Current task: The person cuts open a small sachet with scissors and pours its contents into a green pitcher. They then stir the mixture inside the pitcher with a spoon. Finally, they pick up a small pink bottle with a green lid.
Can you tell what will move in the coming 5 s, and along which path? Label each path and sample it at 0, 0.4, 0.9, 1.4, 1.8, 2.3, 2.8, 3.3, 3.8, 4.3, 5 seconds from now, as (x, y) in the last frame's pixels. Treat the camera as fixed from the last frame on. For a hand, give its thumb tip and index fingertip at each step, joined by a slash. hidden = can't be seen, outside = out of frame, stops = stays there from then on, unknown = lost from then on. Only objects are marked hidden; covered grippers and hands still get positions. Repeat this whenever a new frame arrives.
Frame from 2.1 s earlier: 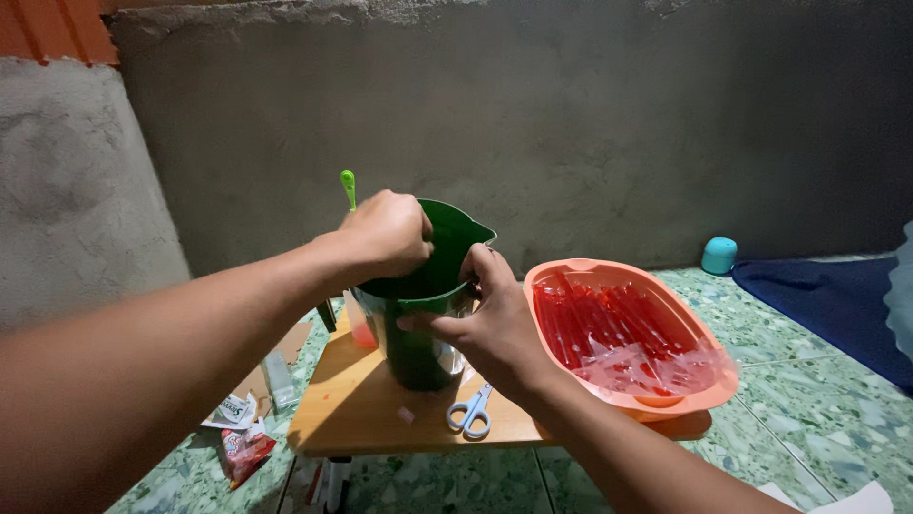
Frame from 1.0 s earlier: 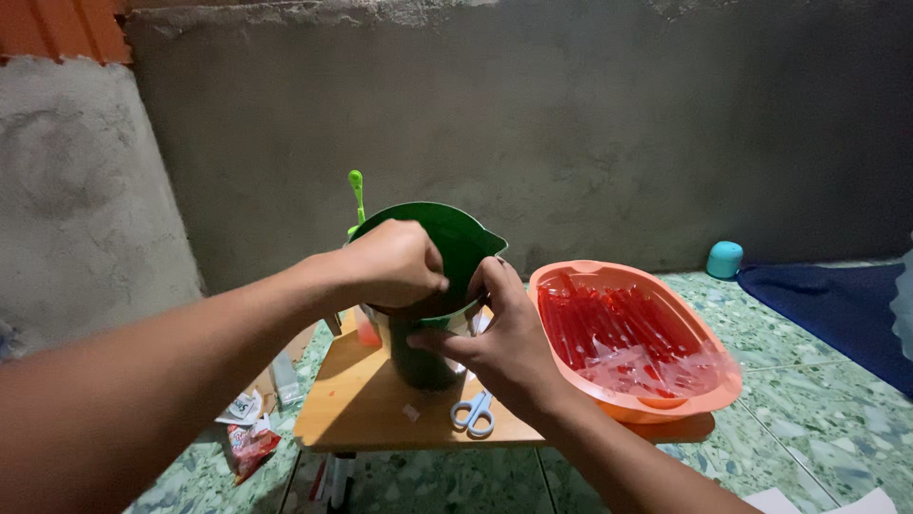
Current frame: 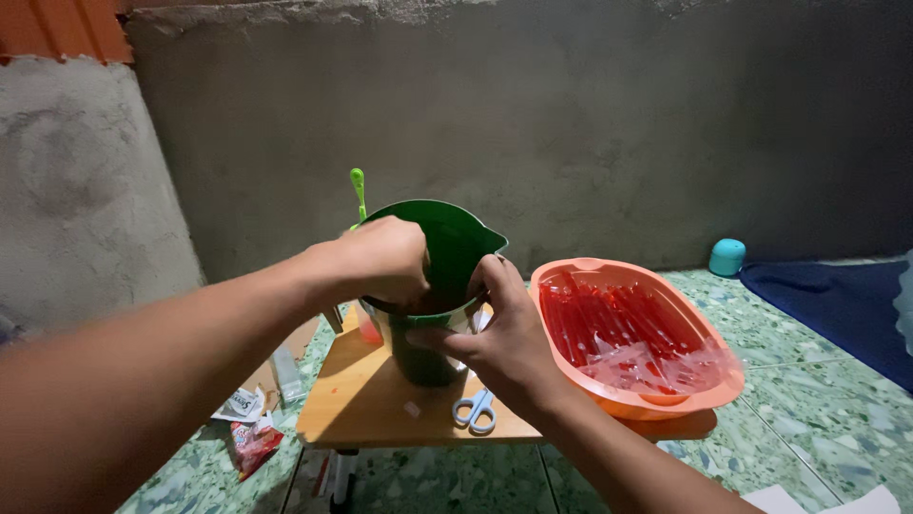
left hand: (414, 283)/(411, 279) (432, 291)/(424, 287) (408, 280)/(403, 274) (405, 270)/(403, 266) (408, 280)/(401, 275) (409, 262)/(404, 260) (428, 287)/(430, 287) (428, 277)/(426, 277) (421, 272)/(412, 265) (411, 264)/(407, 255) (437, 275)/(433, 274)
right hand: (414, 341)/(457, 297) (411, 342)/(462, 300) (414, 339)/(458, 296) (411, 337)/(451, 296) (411, 335)/(453, 294) (410, 333)/(455, 294) (407, 327)/(454, 284) (410, 330)/(437, 285) (414, 323)/(442, 275) stops

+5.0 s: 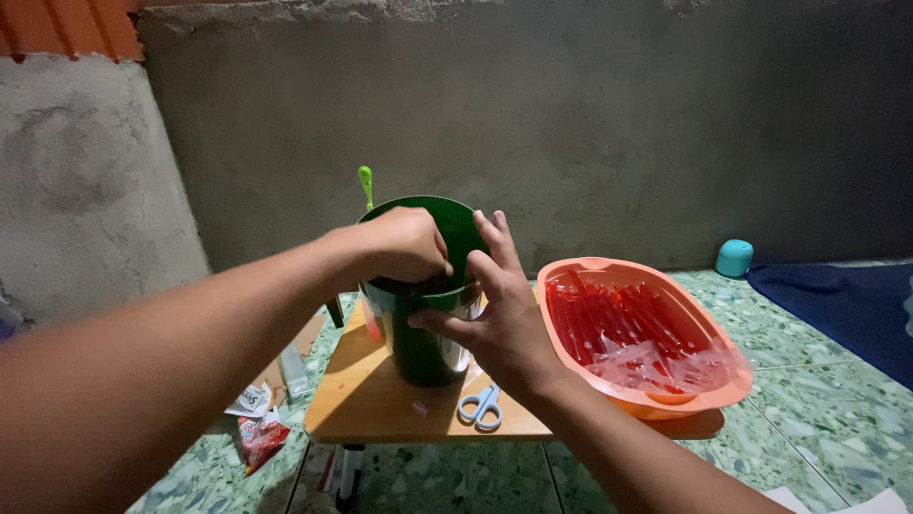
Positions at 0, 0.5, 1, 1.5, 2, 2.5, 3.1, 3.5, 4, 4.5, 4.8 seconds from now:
metal spoon with yellow handle: hidden hidden hidden (422, 290) hidden hidden hidden hidden (419, 280) (408, 276) (408, 277)
left hand: (441, 276)/(437, 275) (441, 280)/(432, 277) (431, 284)/(418, 274) (426, 281)/(419, 273) (413, 265)/(409, 256) (425, 262)/(425, 250) (447, 269)/(432, 268) (451, 271)/(447, 271) (427, 278)/(419, 270) (423, 262)/(413, 253) (431, 277)/(416, 273)
right hand: (415, 325)/(442, 270) (414, 328)/(439, 272) (413, 327)/(440, 273) (414, 327)/(441, 272) (415, 327)/(442, 264) (412, 321)/(438, 255) (410, 315)/(437, 247) (411, 315)/(437, 244) (411, 318)/(436, 251) stops

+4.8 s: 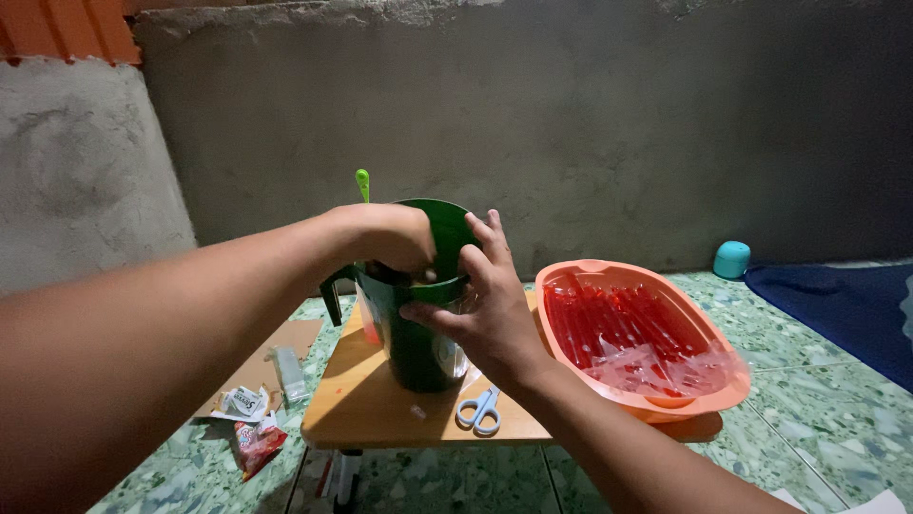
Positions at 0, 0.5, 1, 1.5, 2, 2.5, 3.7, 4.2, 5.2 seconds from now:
metal spoon with yellow handle: (406, 278) (405, 279) (406, 270) (406, 261) (407, 251) (403, 245) (401, 289) hidden hidden
left hand: (429, 278)/(414, 274) (413, 266)/(410, 259) (429, 264)/(431, 254) (434, 249)/(436, 238) (399, 243)/(418, 242) (396, 220)/(385, 228) (441, 280)/(433, 282) (427, 265)/(411, 257) (444, 275)/(440, 271)
right hand: (407, 319)/(432, 252) (408, 319)/(432, 247) (407, 318)/(433, 250) (405, 318)/(431, 255) (405, 320)/(433, 251) (404, 321)/(432, 254) (400, 325)/(435, 271) (400, 322)/(433, 262) (403, 313)/(436, 260)

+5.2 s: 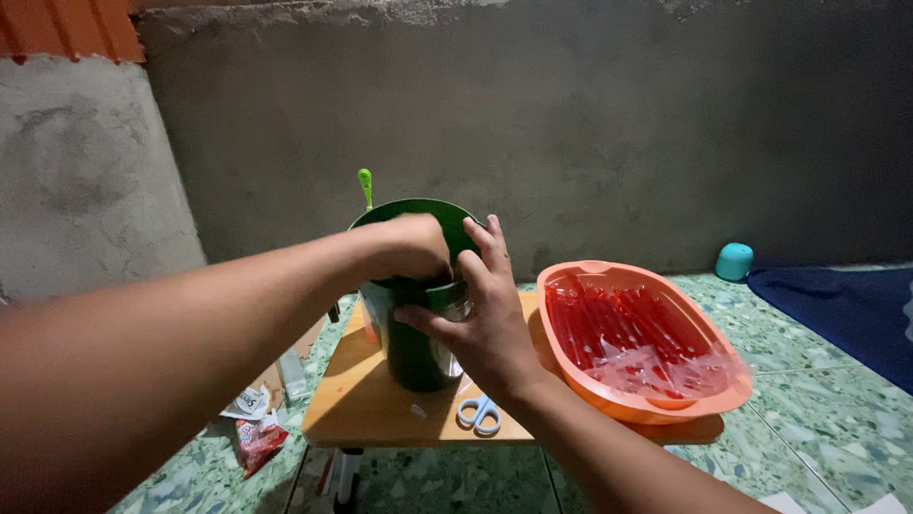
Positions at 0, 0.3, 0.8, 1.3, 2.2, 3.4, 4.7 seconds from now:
left hand: (445, 276)/(441, 273) (426, 267)/(415, 254) (419, 273)/(410, 259) (433, 269)/(420, 261) (431, 269)/(418, 258) (426, 269)/(409, 260) (423, 268)/(404, 256)

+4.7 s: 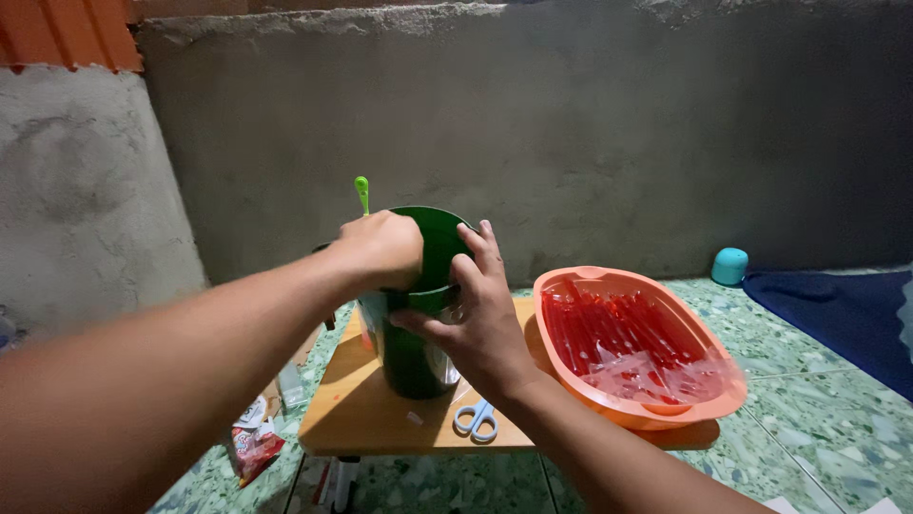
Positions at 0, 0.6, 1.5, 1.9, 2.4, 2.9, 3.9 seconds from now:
left hand: (418, 275)/(399, 263) (440, 280)/(428, 273) (444, 282)/(437, 277) (446, 273)/(442, 269) (428, 286)/(413, 285) (428, 279)/(426, 274) (424, 271)/(413, 264)

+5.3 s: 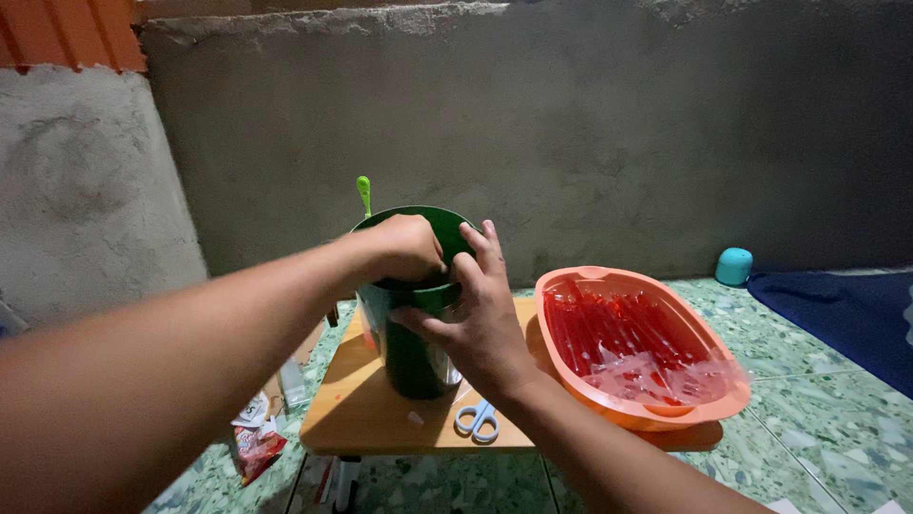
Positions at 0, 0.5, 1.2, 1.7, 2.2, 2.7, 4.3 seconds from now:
left hand: (440, 274)/(429, 274) (431, 285)/(427, 283) (442, 283)/(441, 280) (410, 245)/(396, 249) (444, 262)/(438, 263) (439, 278)/(431, 278) (434, 263)/(430, 260)
right hand: (397, 319)/(433, 266) (399, 318)/(433, 255) (401, 315)/(435, 250) (401, 317)/(430, 249) (400, 313)/(432, 261) (402, 310)/(435, 250) (418, 293)/(446, 256)

